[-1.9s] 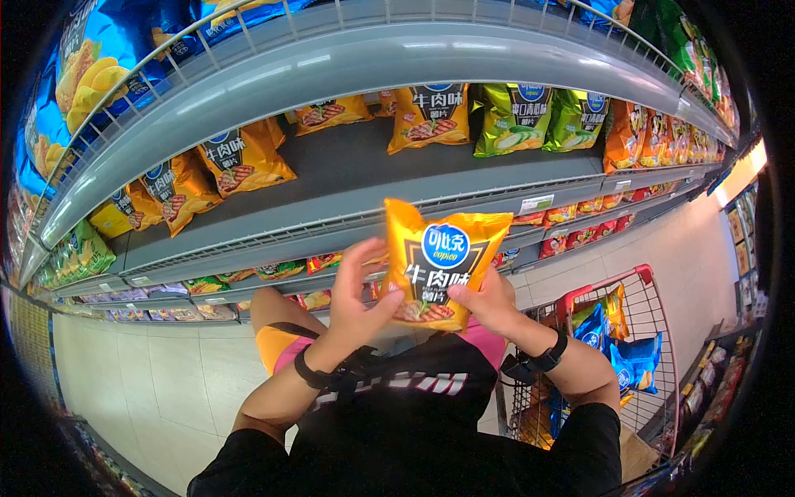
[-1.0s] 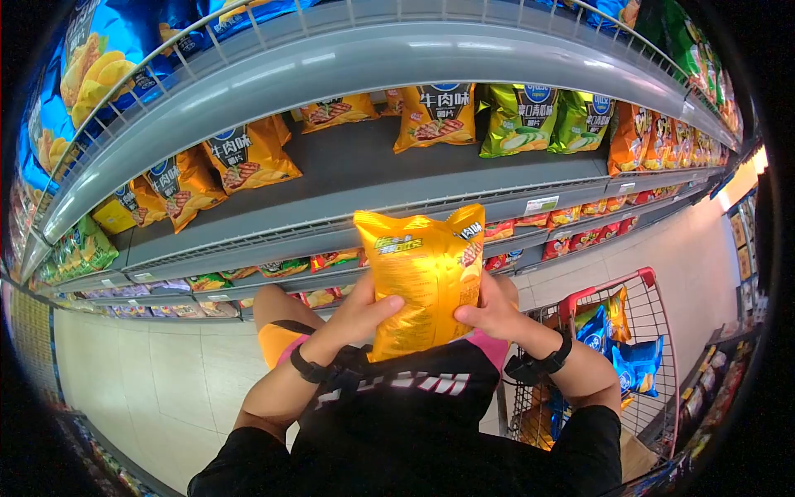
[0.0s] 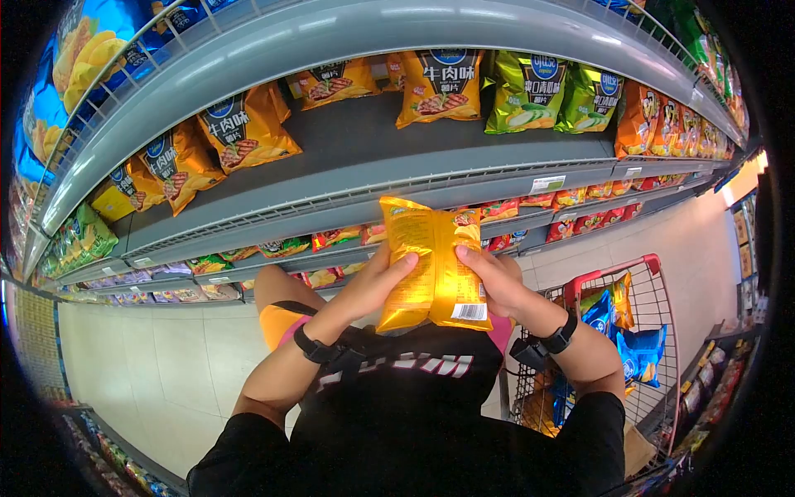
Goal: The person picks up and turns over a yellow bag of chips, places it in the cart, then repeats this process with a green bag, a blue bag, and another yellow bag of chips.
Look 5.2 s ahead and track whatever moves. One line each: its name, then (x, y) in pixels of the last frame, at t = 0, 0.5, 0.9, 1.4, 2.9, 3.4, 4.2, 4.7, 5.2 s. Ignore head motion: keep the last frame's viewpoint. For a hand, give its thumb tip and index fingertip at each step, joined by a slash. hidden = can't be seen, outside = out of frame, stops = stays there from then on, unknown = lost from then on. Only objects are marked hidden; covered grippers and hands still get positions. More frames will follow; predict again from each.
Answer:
yellow beef-flavor chip bag: (434, 267) (433, 267) (510, 224) (655, 311) (631, 303) stops
green cucumber-flavor chip bag: (525, 92) (525, 92) (525, 92) (525, 92) (549, 112) (571, 233) (438, 265) stops
left hand: (415, 255)/(413, 232) (416, 256)/(414, 236) (491, 241)/(492, 205) (563, 195)/(557, 142) (537, 79)/(529, 71) (557, 177)/(557, 162) (434, 268)/(415, 220) stops
right hand: (458, 247)/(438, 250) (458, 249)/(438, 246) (539, 261)/(550, 196) (659, 332)/(682, 291) (611, 320)/(616, 295) (577, 293)/(625, 210) (456, 286)/(461, 242) (452, 286)/(456, 246) unknown

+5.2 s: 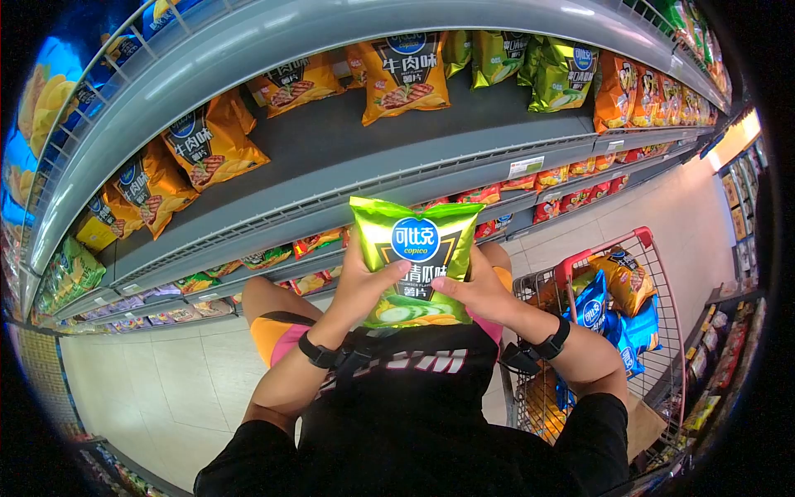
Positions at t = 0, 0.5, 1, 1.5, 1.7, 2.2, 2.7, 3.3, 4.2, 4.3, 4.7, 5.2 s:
green cucumber-flavor chip bag: (415, 262) (414, 263) (413, 263) (413, 263) (415, 263) (426, 217) (427, 259) (458, 231) (453, 236) (453, 236) (476, 200) (669, 279)

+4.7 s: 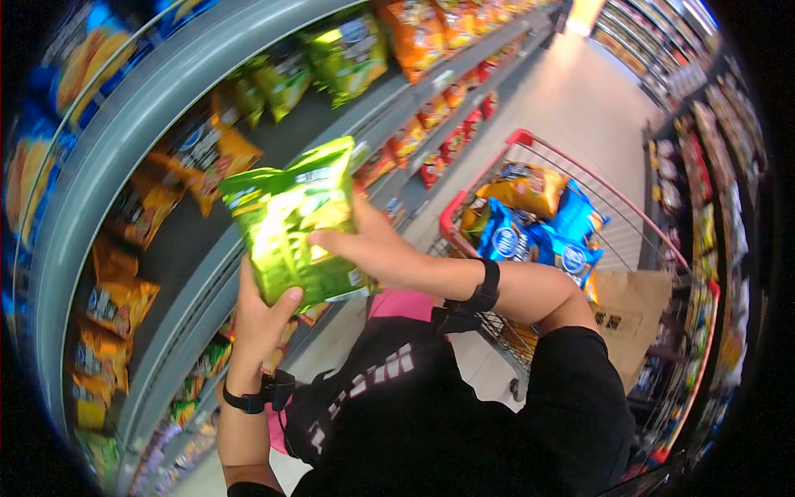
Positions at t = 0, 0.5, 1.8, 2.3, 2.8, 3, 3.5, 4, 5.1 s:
green cucumber-flavor chip bag: (298, 230) (515, 168) hidden hidden hidden hidden (530, 333) stops
green cucumber-flavor chip bag: (345, 55) (345, 55) (348, 56) (340, 62) (325, 74) (320, 79) (343, 118) (304, 269) (300, 288)
left hand: (299, 285)/(269, 241) (517, 219)/(505, 175) (343, 85)/(324, 74) (344, 85)/(305, 65) (332, 90)/(281, 70) (320, 85)/(274, 74) (320, 187)/(259, 123) (286, 316)/(244, 271) unknown
right hand: (315, 233)/(314, 194) (567, 206)/(552, 164) (376, 39)/(383, 37) (354, 63)/(355, 54) (334, 65)/(352, 45) (330, 81)/(344, 54) (350, 181)/(347, 95) (307, 303)/(296, 252) (299, 296)/(291, 265)

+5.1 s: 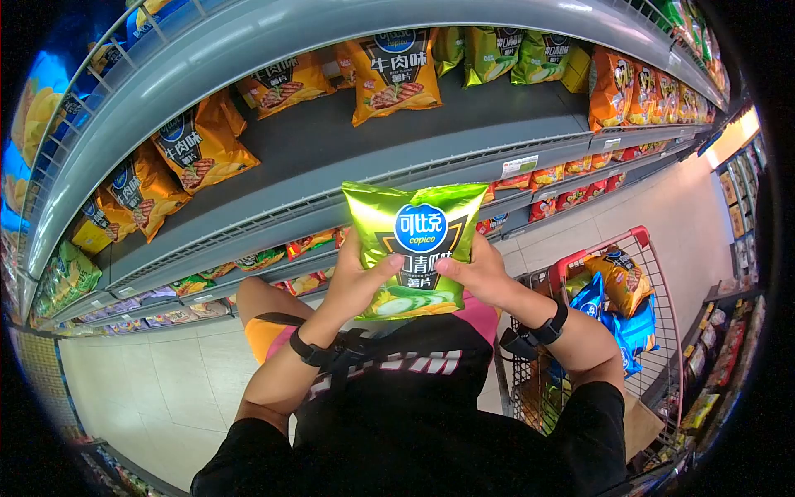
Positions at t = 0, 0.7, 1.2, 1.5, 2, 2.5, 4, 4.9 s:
green cucumber-flavor chip bag: (415, 250) (414, 252) (424, 258) (422, 258) (440, 217) (382, 225) (438, 211) (442, 197)
right hand: (434, 263)/(433, 227) (432, 274)/(436, 226) (453, 254)/(444, 227) (485, 221)/(444, 217) (447, 240)/(457, 210) (442, 278)/(451, 215) (472, 219)/(456, 204) (463, 230)/(464, 196)

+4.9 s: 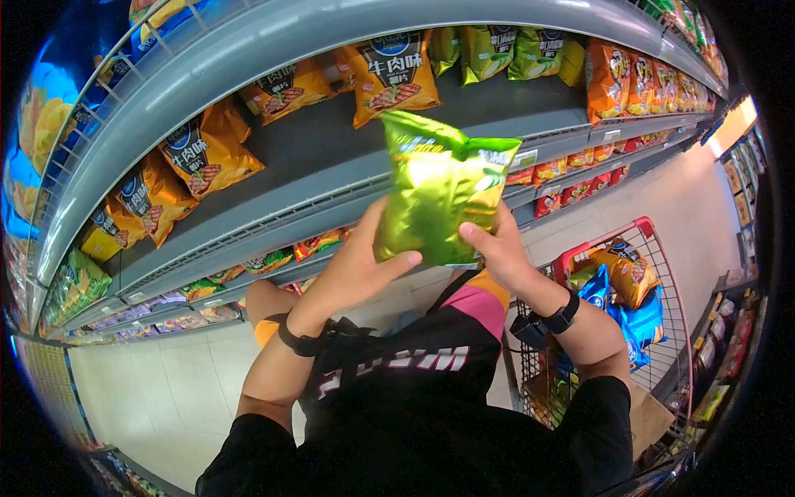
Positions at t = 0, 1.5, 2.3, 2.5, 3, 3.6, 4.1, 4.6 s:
green cucumber-flavor chip bag: (441, 193) (636, 393) stops
yellow beef-flavor chip bag: (393, 76) (397, 73) (454, 261) (437, 245) (425, 240) (455, 212) (386, 212) (419, 235)
left hand: (419, 258)/(402, 193) (352, 37)/(339, 40) (388, 224)/(393, 203) (414, 236)/(387, 167) (417, 250)/(396, 204) (403, 259)/(385, 212) (401, 262)/(364, 200) (408, 262)/(390, 211)
right hand: (462, 225)/(464, 192) (672, 301)/(685, 282) (444, 319)/(467, 204) (438, 281)/(443, 231) (447, 252)/(440, 226) (465, 225)/(469, 203) (443, 282)/(444, 229) (436, 276)/(446, 225)

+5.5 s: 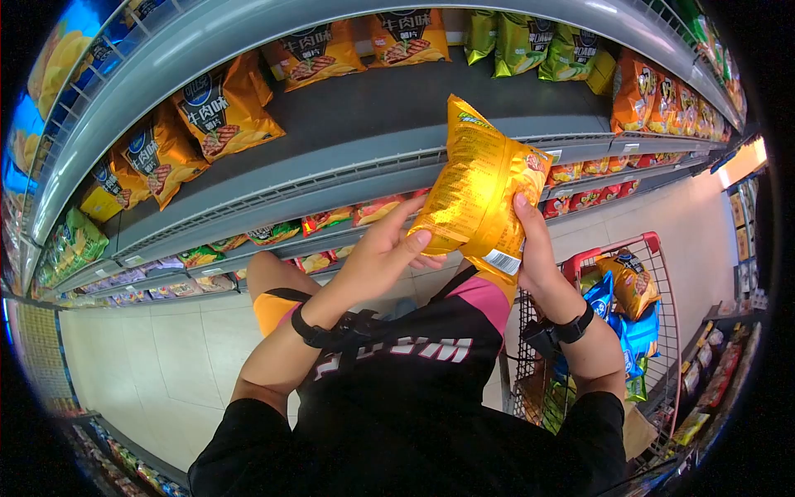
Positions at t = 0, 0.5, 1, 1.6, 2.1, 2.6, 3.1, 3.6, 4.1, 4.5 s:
yellow beef-flavor chip bag: (482, 193) (481, 195) (479, 195) (485, 191) (665, 244) (644, 394) hidden hidden hidden hidden
left hand: (428, 230)/(430, 202) (425, 227)/(434, 199) (426, 229)/(432, 200) (434, 240)/(429, 205) (425, 246)/(428, 202) (419, 245)/(425, 205) (244, 174)/(218, 137) (188, 111)/(181, 105) (210, 103)/(199, 96) (223, 113)/(205, 97)
right hand: (518, 195)/(492, 187) (521, 191)/(489, 188) (517, 194)/(488, 189) (512, 201)/(498, 179) (670, 280)/(675, 237) (674, 340)/(693, 330) (552, 283)/(559, 252) (437, 287)/(434, 272) (432, 289)/(426, 273) (435, 283)/(428, 266)

